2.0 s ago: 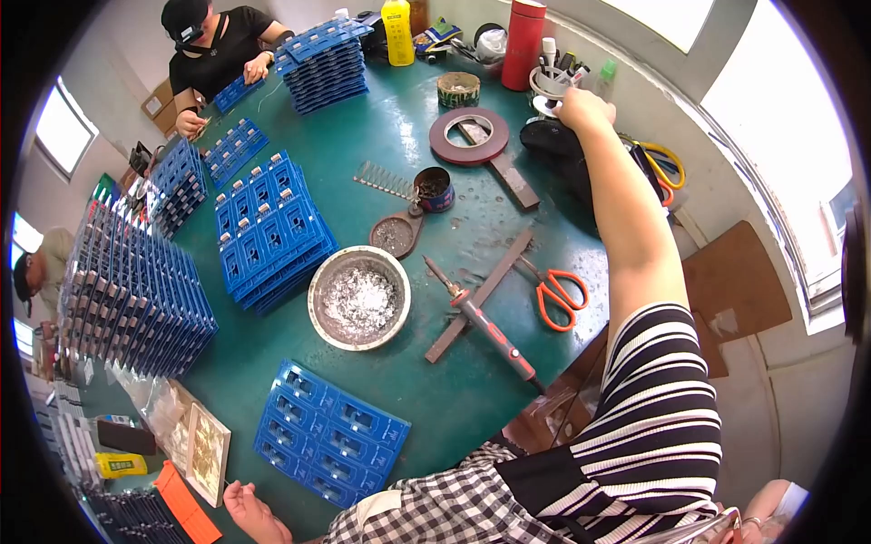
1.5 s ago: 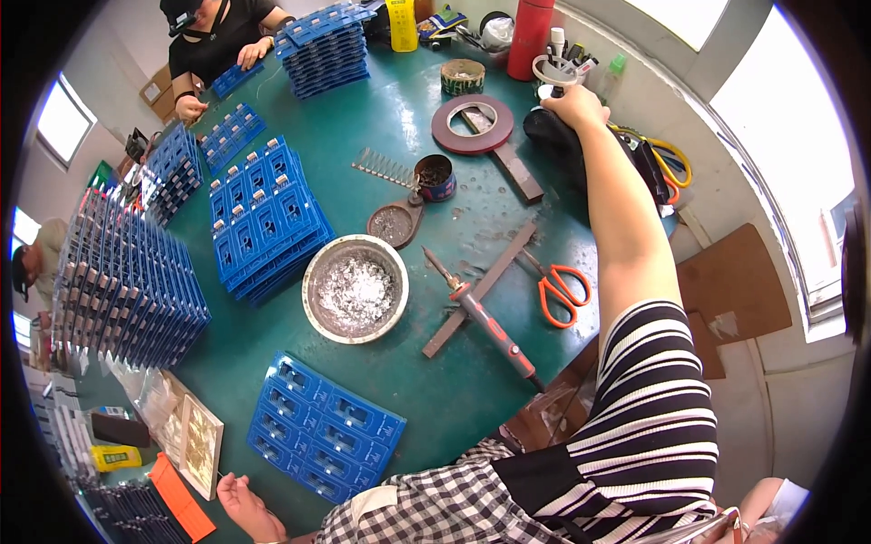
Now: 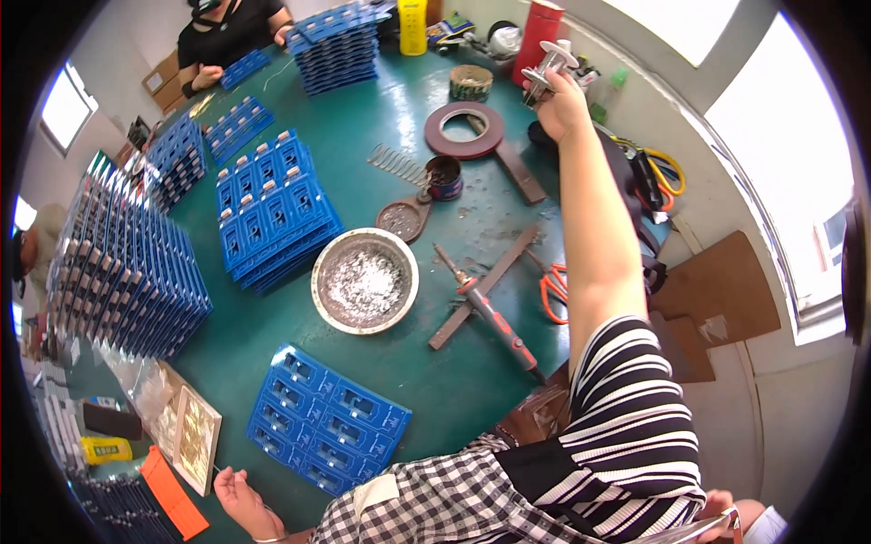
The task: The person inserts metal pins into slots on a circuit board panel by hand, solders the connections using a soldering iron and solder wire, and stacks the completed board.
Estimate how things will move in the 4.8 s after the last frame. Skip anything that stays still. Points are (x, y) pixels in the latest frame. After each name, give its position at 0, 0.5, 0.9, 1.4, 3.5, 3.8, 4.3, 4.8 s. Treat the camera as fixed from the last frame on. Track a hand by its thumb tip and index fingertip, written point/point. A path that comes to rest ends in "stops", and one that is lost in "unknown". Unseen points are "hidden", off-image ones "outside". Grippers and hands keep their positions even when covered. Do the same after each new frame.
solder wire spool: (547, 72) (748, 257) (770, 335) hidden hidden hidden hidden hidden
small dark glass bottle: hidden (694, 261) (727, 342) (601, 235) outside stops
small bunch of metal pins: (218, 471) (220, 461) (215, 459) (216, 464) (241, 467) (288, 485) (330, 479) (330, 493)
left hand: (235, 475)/(229, 466) (225, 467)/(219, 456) (222, 465)/(218, 453) (225, 469)/(219, 459) (244, 475)/(236, 466) (300, 497)/(290, 483) (325, 488)/(319, 474) (331, 501)/(330, 497)
right hand: (545, 69)/(539, 62) (756, 272)/(751, 232) (781, 366)/(792, 316) (642, 217)/(626, 212) (655, 82)/(642, 69) (476, 400)/(476, 387) (349, 485)/(333, 478) (342, 493)/(336, 492)

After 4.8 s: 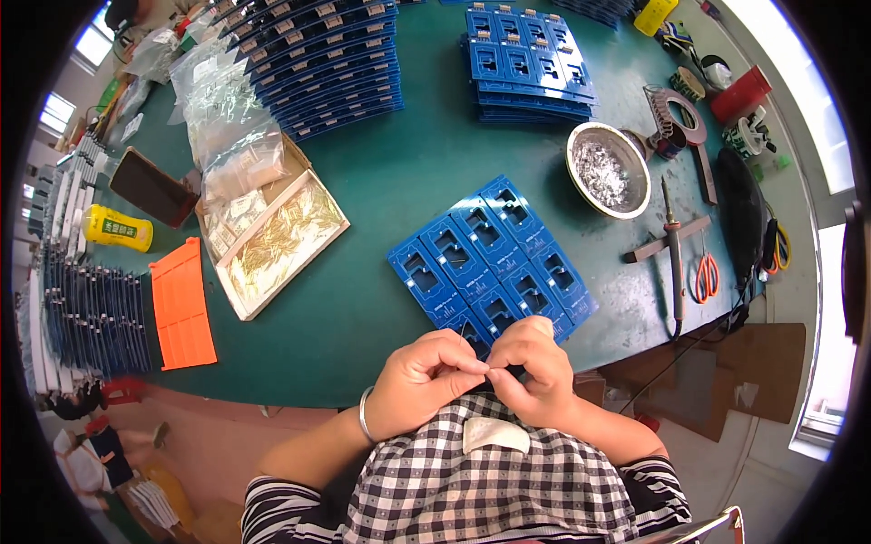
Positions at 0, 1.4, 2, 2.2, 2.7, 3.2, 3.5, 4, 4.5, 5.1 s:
small bunch of metal pins: (482, 366) hidden hidden hidden hidden (325, 208) (329, 179) (302, 192) (279, 207) (458, 344)
left hand: (473, 377)/(480, 371) (237, 261)/(236, 242) (243, 260)/(242, 238) (250, 263)/(249, 243) (283, 224)/(292, 209) (314, 210)/(320, 204) (318, 210)/(315, 207) (293, 201)/(295, 192) (273, 208)/(276, 198) (448, 352)/(460, 330)
right hand: (487, 371)/(491, 367) (500, 347)/(501, 342) (495, 345)/(496, 335) (494, 350)/(494, 342) (498, 349)/(491, 332) (481, 375)/(492, 319) (477, 379)/(493, 319) (482, 388)/(482, 333) (480, 385)/(484, 332) (495, 351)/(490, 324)

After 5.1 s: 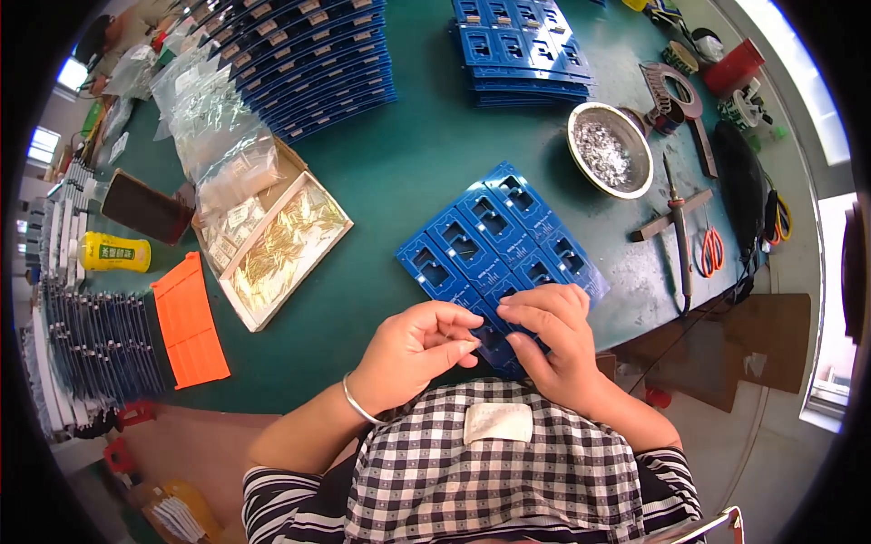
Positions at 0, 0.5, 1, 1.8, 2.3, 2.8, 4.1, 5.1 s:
small bunch of metal pins: (474, 336) (489, 336) (492, 332) (470, 323) (475, 334) (496, 361) (462, 337) (504, 344)
left hand: (464, 345)/(474, 322) (482, 347)/(488, 318) (477, 341)/(487, 322) (460, 329)/(463, 316) (464, 332)/(469, 328) (487, 361)/(489, 359) (455, 339)/(454, 335) (501, 351)/(499, 345)
right hand: (511, 340)/(505, 314) (504, 344)/(503, 333) (533, 314)/(537, 311) (534, 325)/(537, 320) (533, 335)/(533, 324) (508, 362)/(511, 360) (511, 352)/(508, 348) (514, 348)/(519, 347)

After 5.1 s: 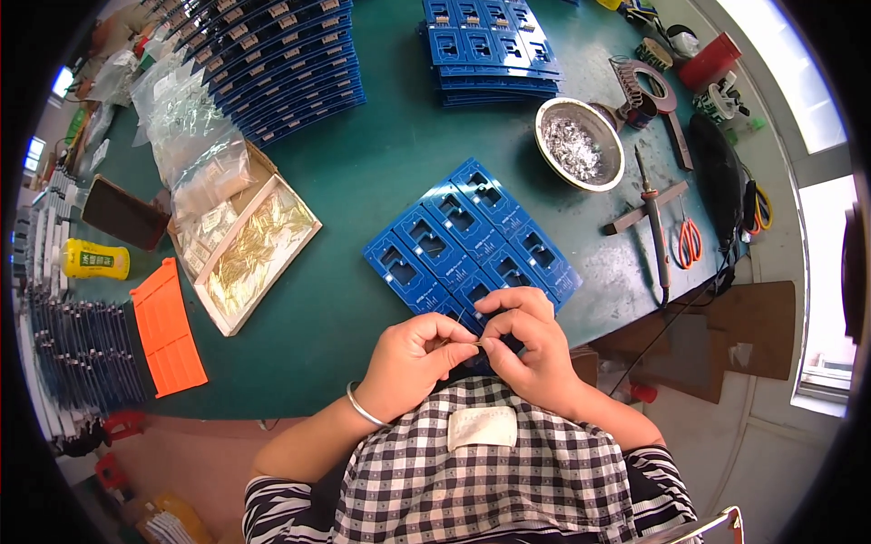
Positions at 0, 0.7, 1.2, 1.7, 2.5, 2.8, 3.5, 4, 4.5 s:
small bunch of metal pins: (476, 341) (456, 335) (457, 333) (459, 334) (459, 335) (461, 337) (456, 333) (458, 321) (483, 319)
left hand: (473, 349)/(471, 343) (447, 337)/(445, 330) (451, 338)/(447, 330) (449, 338)/(447, 331) (449, 340)/(446, 335) (449, 342)/(447, 337) (449, 337)/(446, 329) (449, 325)/(450, 317) (475, 321)/(477, 316)
right hand: (487, 345)/(491, 343) (509, 306)/(511, 300) (506, 305)/(509, 302) (504, 304)/(507, 300) (506, 305)/(511, 304) (506, 309)/(509, 306) (484, 362)/(501, 293) (492, 359)/(502, 288) (483, 337)/(492, 323)

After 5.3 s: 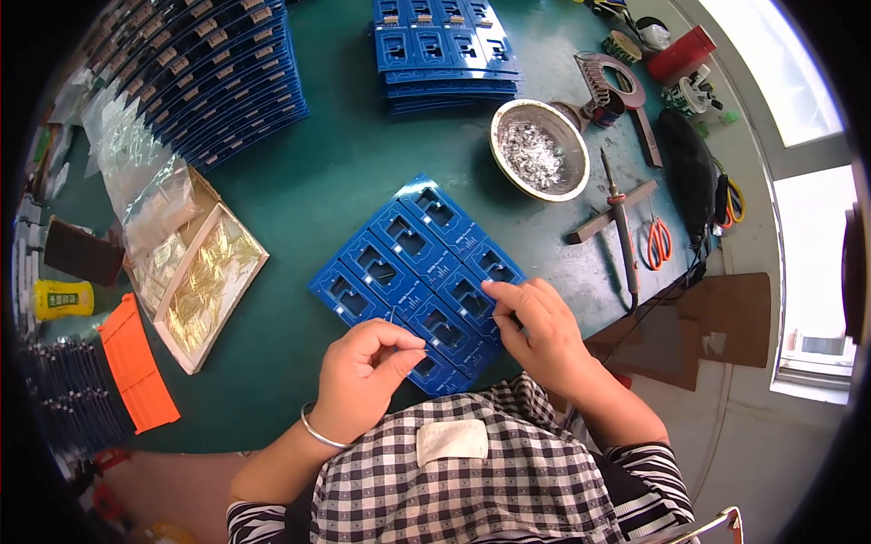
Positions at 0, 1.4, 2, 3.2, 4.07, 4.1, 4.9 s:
small bunch of metal pins: (425, 350) (431, 343) (447, 357) (441, 343) (307, 388) (291, 395) (184, 403)
left hand: (419, 349)/(417, 342) (423, 345)/(428, 335) (438, 365)/(443, 352) (429, 346)/(438, 332) (273, 343)/(277, 321) (235, 350)/(233, 327) (134, 361)/(139, 339)
right hand: (506, 317)/(489, 290) (494, 343)/(491, 322) (516, 295)/(523, 289) (494, 338)/(507, 300) (518, 268)/(524, 265) (516, 267)/(522, 265) (508, 268)/(515, 264)

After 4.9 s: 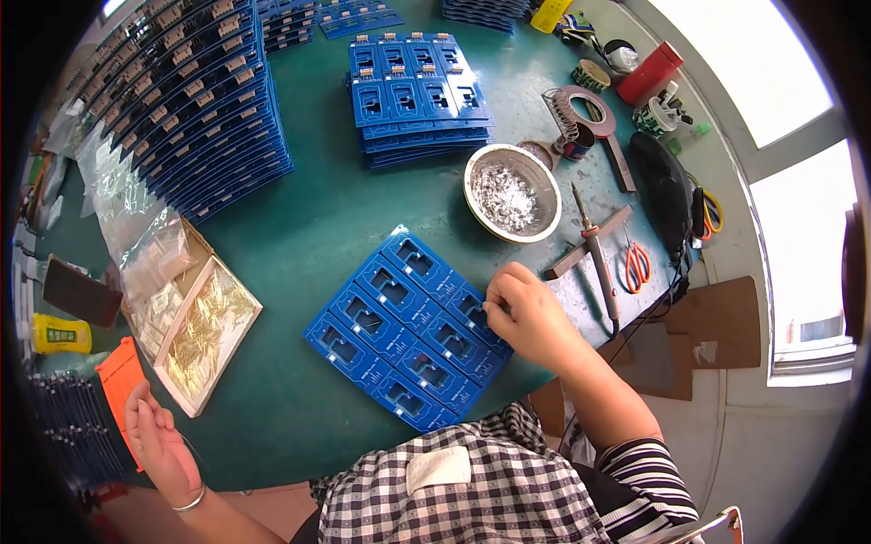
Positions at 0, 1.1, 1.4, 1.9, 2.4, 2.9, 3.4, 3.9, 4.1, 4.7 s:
small bunch of metal pins: (186, 443) hidden hidden (200, 328) (426, 361) (436, 357) (423, 356) (420, 352) (420, 348) (425, 357)
left hand: (137, 402)/(140, 381) (238, 312)/(239, 298) (227, 303)/(225, 294) (204, 332)/(203, 320) (418, 371)/(423, 353) (425, 366)/(429, 342) (414, 364)/(415, 350) (410, 359)/(413, 344) (412, 356)/(413, 342) (417, 357)/(418, 352)
right hand: (489, 308)/(495, 303) (506, 328)/(507, 287) (517, 322)/(516, 284) (524, 305)/(520, 278) (447, 364)/(441, 352) (455, 350)/(459, 345) (474, 300)/(480, 295) (473, 310)/(471, 302) (483, 308)/(477, 293) (434, 366)/(434, 356)

